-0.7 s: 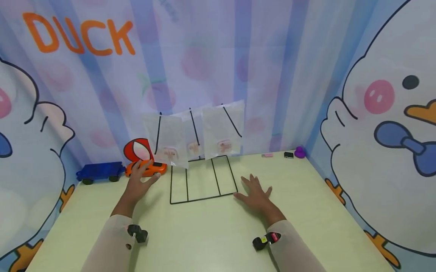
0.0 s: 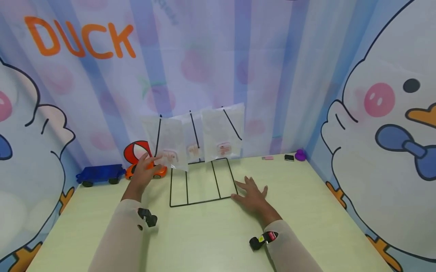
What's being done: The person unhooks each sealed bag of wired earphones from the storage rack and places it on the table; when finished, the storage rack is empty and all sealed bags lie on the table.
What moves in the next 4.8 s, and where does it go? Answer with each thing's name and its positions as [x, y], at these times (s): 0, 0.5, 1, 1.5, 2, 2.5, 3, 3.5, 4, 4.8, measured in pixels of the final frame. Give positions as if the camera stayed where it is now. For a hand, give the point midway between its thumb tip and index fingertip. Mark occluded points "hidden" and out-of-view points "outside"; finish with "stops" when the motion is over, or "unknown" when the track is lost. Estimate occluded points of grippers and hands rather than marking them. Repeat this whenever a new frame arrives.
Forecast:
white sealed bag of pink earphones: [168, 143] [168, 142] [168, 145] [168, 146] [165, 150] [165, 155] [164, 160] [163, 165] [161, 168] [159, 173]
left hand: [167, 158] [171, 155] [174, 160] [175, 163] [171, 168] [170, 172] [169, 176] [169, 180] [167, 184] [165, 191]

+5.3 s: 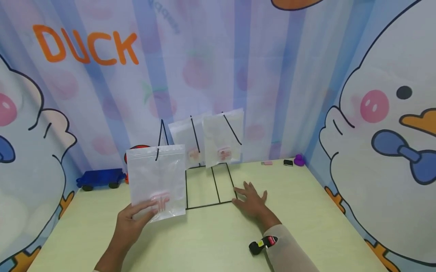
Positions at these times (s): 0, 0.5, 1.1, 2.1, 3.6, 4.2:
white sealed bag of pink earphones: [157, 183] [156, 187] [156, 190] [157, 195] [143, 206] [143, 211]
left hand: [160, 201] [159, 205] [159, 209] [157, 211] [144, 215] [144, 217]

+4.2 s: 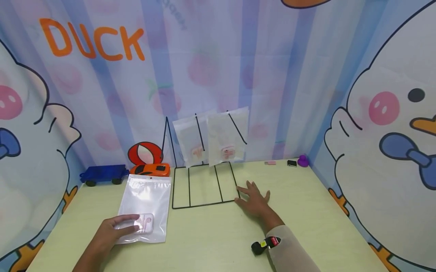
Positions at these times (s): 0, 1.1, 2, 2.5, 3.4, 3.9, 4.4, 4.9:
left hand: [146, 214] [146, 214] [144, 214] [145, 214] [159, 198] [172, 183] [186, 169] [199, 163]

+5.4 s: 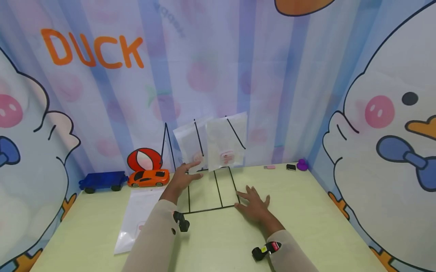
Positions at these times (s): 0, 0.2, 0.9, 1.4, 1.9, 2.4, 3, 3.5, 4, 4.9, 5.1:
white sealed bag of pink earphones: [193, 146] [194, 146] [194, 146] [194, 148] [194, 150] [194, 156] [194, 161] [194, 166] [194, 170] [195, 178] [196, 181]
left hand: [203, 165] [204, 165] [205, 166] [203, 168] [199, 167] [199, 171] [198, 178] [198, 182] [197, 187] [197, 196] [197, 199]

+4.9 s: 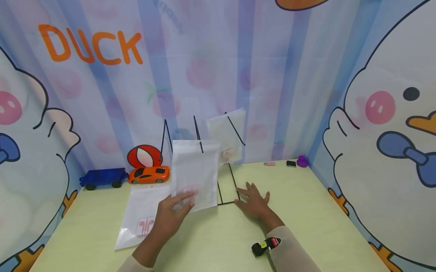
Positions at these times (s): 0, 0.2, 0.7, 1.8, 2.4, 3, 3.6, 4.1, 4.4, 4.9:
white sealed bag of pink earphones: [195, 175] [196, 178] [198, 183] [200, 187] [195, 191] [182, 195] [167, 196] [149, 199] [140, 205] [119, 208]
left hand: [197, 193] [197, 196] [198, 201] [199, 207] [193, 208] [180, 207] [164, 205] [149, 205] [136, 207] [116, 210]

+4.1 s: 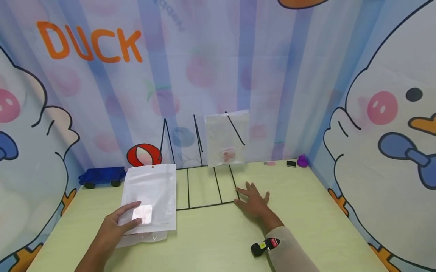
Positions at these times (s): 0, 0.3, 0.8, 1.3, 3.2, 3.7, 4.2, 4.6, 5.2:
white sealed bag of pink earphones: [149, 198] [139, 204] [118, 207] hidden [98, 218] stops
left hand: [148, 204] [135, 207] [115, 209] unknown

